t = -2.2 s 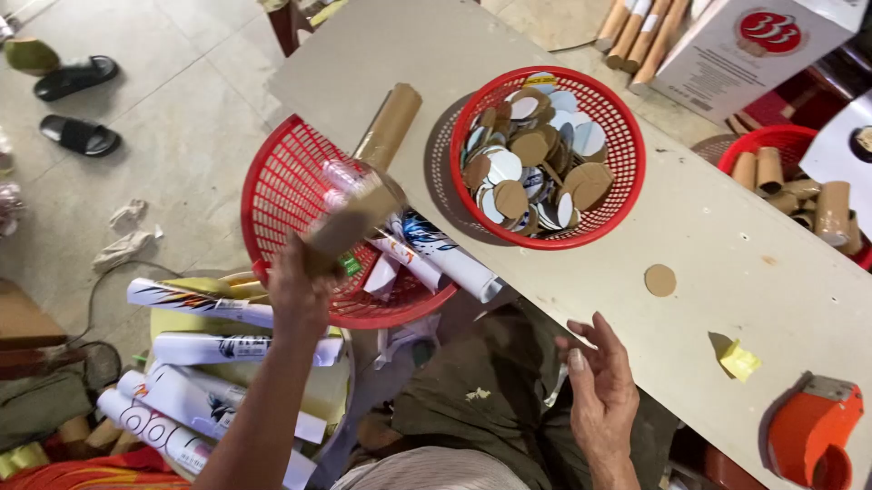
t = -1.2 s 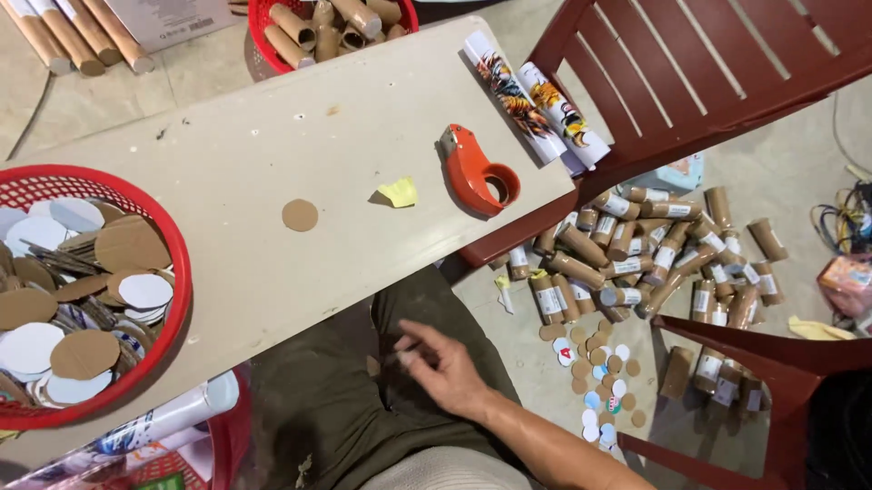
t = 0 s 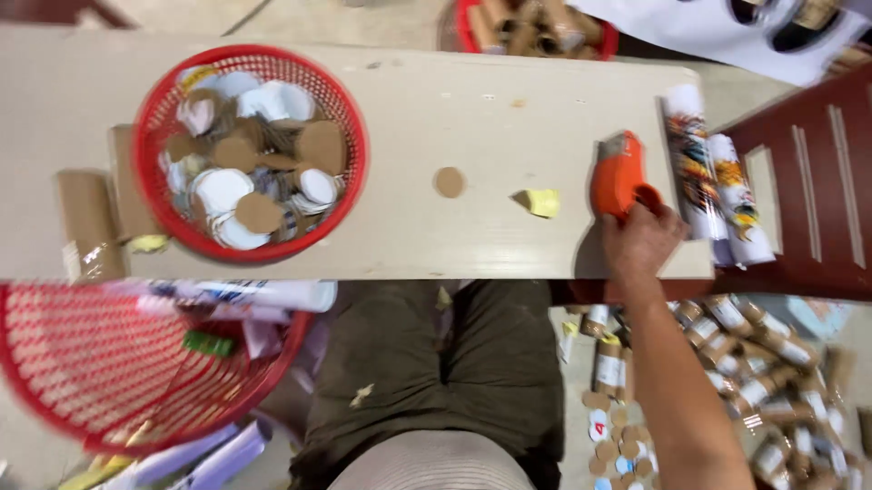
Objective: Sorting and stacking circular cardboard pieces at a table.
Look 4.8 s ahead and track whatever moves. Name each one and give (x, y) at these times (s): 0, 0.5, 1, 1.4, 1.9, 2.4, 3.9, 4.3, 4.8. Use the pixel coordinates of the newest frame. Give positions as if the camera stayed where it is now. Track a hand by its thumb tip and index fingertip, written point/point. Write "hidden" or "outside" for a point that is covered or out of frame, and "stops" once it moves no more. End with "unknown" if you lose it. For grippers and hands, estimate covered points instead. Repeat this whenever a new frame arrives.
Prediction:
red basket of cardboard discs: (251, 154) (251, 154) (251, 154) (251, 154) (251, 154) (251, 154) (283, 197) (295, 170) (266, 146)
left hand: outside/(398, 438) (262, 395)/(264, 408) (291, 416)/(301, 413) (291, 385)/(292, 379) outside unknown
right hand: (605, 221)/(629, 209) (525, 297)/(556, 269) (490, 334)/(512, 303) (495, 324)/(519, 293) (489, 332)/(511, 303) (491, 332)/(511, 302) (459, 274)/(473, 240) (447, 279)/(463, 247) (351, 196)/(361, 220)

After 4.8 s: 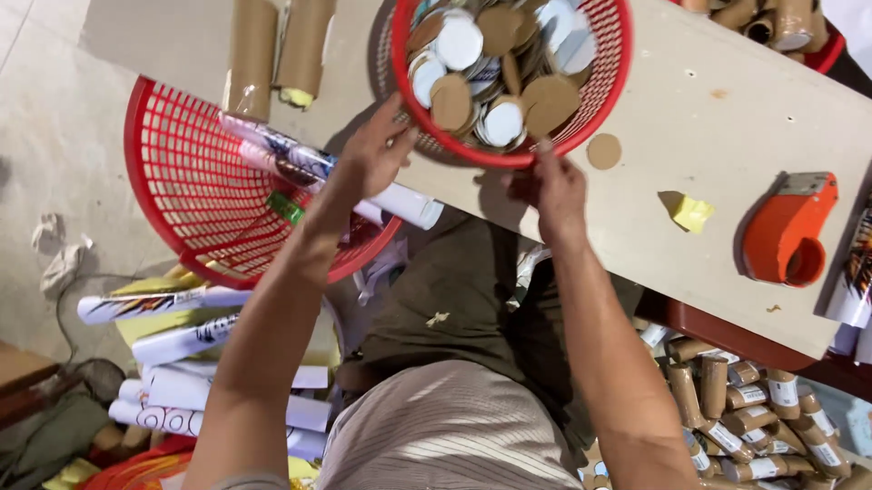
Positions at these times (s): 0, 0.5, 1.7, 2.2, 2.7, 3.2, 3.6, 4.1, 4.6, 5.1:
red basket of cardboard discs: (511, 57) (520, 47) (520, 47) (556, 73) (582, 163) (603, 162) (593, 165) (554, 125) (545, 111) (545, 111)
rolled poster with blue and black print: (320, 166) (320, 166) (308, 190) (331, 198) stops
green printed disc: hidden hidden hidden hidden hidden hidden (605, 187) (584, 177) (569, 172) (625, 147)
pale blue disc: hidden hidden hidden hidden hidden hidden hidden (590, 153) (570, 146) (559, 153)
left hand: (412, 132)/(393, 94) (330, 193)/(323, 208) (297, 196)/(318, 202) (503, 140)/(493, 91) (576, 162)/(586, 144) (581, 137)/(578, 114) (569, 288)/(582, 231) (479, 199)/(484, 191) (572, 145)/(571, 126) (561, 151)/(567, 141)
right hand: (547, 142)/(535, 168) (505, 224)/(507, 217) (366, 276)/(400, 235) (564, 206)/(573, 188) (615, 249)/(635, 211) (622, 192)/(638, 178) (626, 180)/(626, 184) (602, 166)/(609, 172) (595, 159)/(589, 161) (625, 161)/(624, 167)

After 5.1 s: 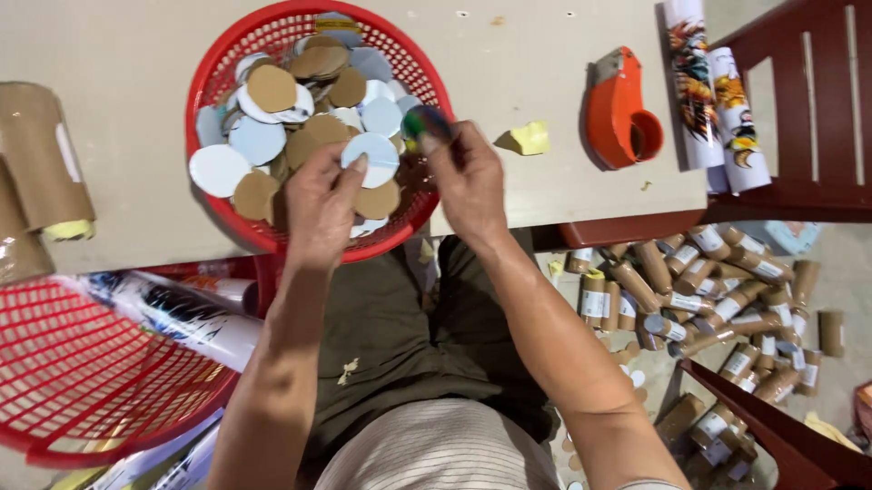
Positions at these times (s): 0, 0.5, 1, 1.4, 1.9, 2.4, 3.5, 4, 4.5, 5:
red basket of cardboard discs: (320, 131) (320, 131) (320, 131) (252, 98) (267, 93) stops
green printed disc: (426, 127) (471, 149) (471, 149) (471, 149) (471, 149) (471, 149) hidden hidden hidden hidden
pale blue disc: (369, 159) (424, 160) (484, 157) (485, 156) (487, 156) (487, 156) hidden hidden hidden hidden
brown cardboard disc: hidden hidden hidden (431, 127) (464, 175) (472, 174) hidden hidden hidden hidden
white disc with QR code: hidden hidden hidden hidden hidden hidden hidden (329, 88) (301, 84) (453, 145)
small bunch of brown and pale blue discs: hidden hidden hidden hidden hidden hidden (231, 119) (275, 98) (293, 108) (428, 151)
left hand: (364, 160)/(367, 146) (420, 160)/(417, 160) (445, 221)/(442, 210) (408, 205)/(388, 170) (410, 210)/(397, 165) (386, 194)/(377, 153) (250, 119)/(241, 115) (272, 90)/(257, 82) (301, 101)/(275, 82) (437, 154)/(416, 136)
right hand: (429, 144)/(434, 147) (509, 155)/(513, 145) (495, 160)/(496, 155) (432, 149)/(457, 117) (464, 170)/(466, 161) (481, 166)/(492, 150) (317, 118)/(303, 65) (341, 78)/(352, 98) (443, 90)/(438, 88) (468, 159)/(477, 136)

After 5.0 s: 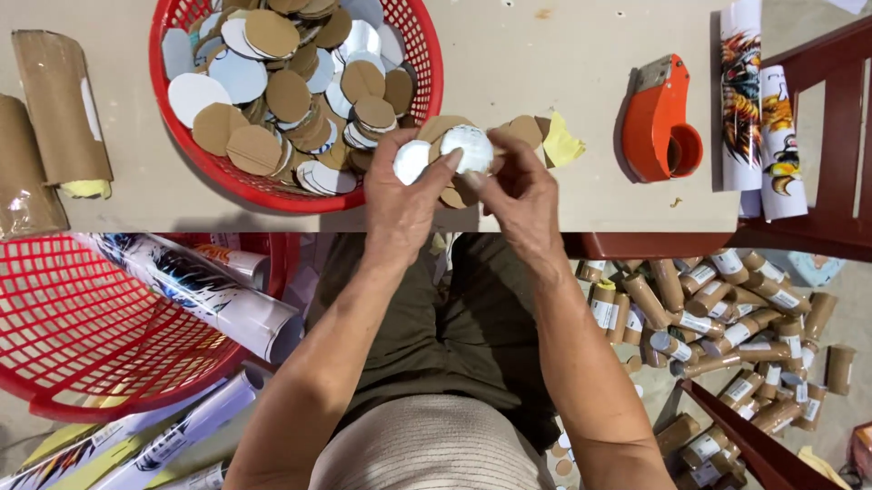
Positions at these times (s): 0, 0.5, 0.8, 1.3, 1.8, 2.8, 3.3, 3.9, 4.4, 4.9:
white disc with QR code: (466, 150) (507, 132) (497, 129) (487, 118) (487, 118) hidden hidden hidden hidden hidden
small bunch of brown and pale blue discs: (439, 157) (459, 186) (446, 183) (457, 168) (486, 150) (484, 114) stops
handful of mixed printed discs: hidden hidden hidden hidden hidden hidden hidden (324, 127) (326, 138) (396, 154)
left hand: (449, 158)/(428, 137) (456, 183)/(446, 167) (442, 181)/(427, 165) (444, 161)/(433, 154) (440, 156)/(444, 171) (363, 189)/(338, 159) (294, 154)/(268, 110) (298, 117)/(266, 79) (311, 112)/(319, 92) (407, 144)/(396, 112)
right hand: (480, 165)/(491, 140) (509, 145)/(497, 165) (506, 138)/(503, 163) (476, 161)/(485, 175) (511, 124)/(519, 138) (505, 122)/(519, 116) (331, 184)/(347, 120) (335, 127)/(349, 81) (340, 171)/(332, 108) (469, 131)/(454, 136)

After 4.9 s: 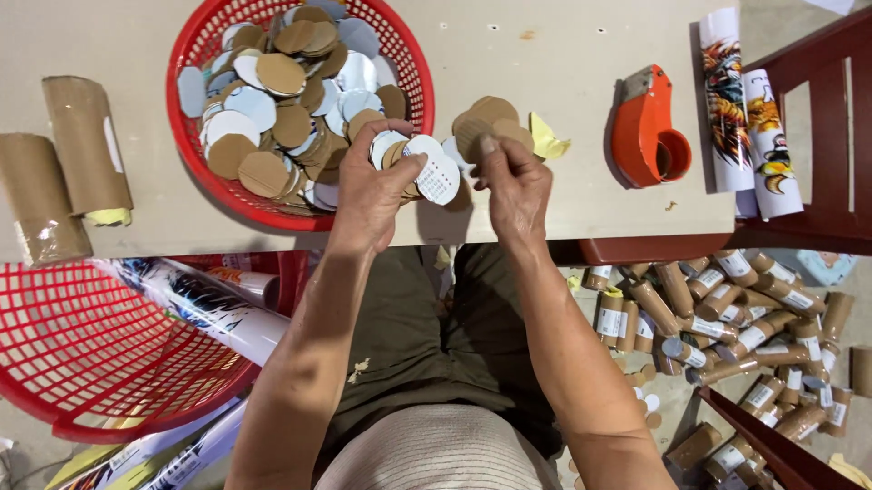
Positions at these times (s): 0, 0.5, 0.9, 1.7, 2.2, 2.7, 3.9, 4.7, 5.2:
handful of mixed printed discs: (413, 166) (448, 160) (457, 159) (464, 168) (457, 187) (451, 197) (426, 221) (434, 228) (444, 210)
left hand: (423, 156)/(412, 127) (455, 151)/(441, 130) (473, 151)/(459, 144) (467, 162)/(464, 146) (468, 174)/(462, 167) (458, 187)/(454, 190) (431, 206)/(437, 207) (427, 192)/(451, 202) (428, 187)/(447, 167)
right hand: (480, 142)/(467, 148) (484, 173)/(483, 178) (505, 154)/(507, 152) (505, 150)/(496, 161) (492, 165)/(489, 181) (495, 167)/(497, 170) (462, 184)/(461, 184) (477, 174)/(473, 183) (462, 206)/(459, 207)

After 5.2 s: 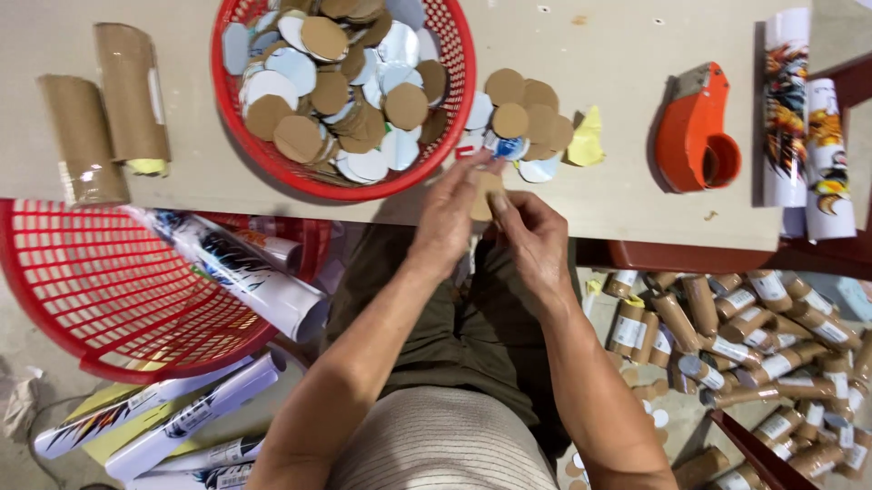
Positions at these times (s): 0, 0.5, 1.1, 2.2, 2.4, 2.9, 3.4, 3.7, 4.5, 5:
thick stack of white and brown discs: hidden hidden hidden (354, 73) (359, 83) (404, 112) (397, 97) (425, 131) (488, 202) (483, 205)
left hand: (470, 172)/(491, 154) (392, 148)/(371, 111) (354, 124)/(346, 71) (370, 82)/(357, 38) (360, 80)/(363, 45) (363, 57)/(410, 70) (371, 59)/(389, 49) (418, 96)/(427, 98) (493, 180)/(488, 180) (476, 178)/(495, 179)
right hand: (502, 195)/(497, 196) (542, 141)/(544, 138) (513, 208)/(520, 187) (496, 197)/(509, 170) (444, 163)/(481, 97) (376, 107)/(394, 71) (392, 93)/(389, 57) (436, 133)/(455, 82) (560, 119)/(560, 126) (531, 129)/(529, 148)

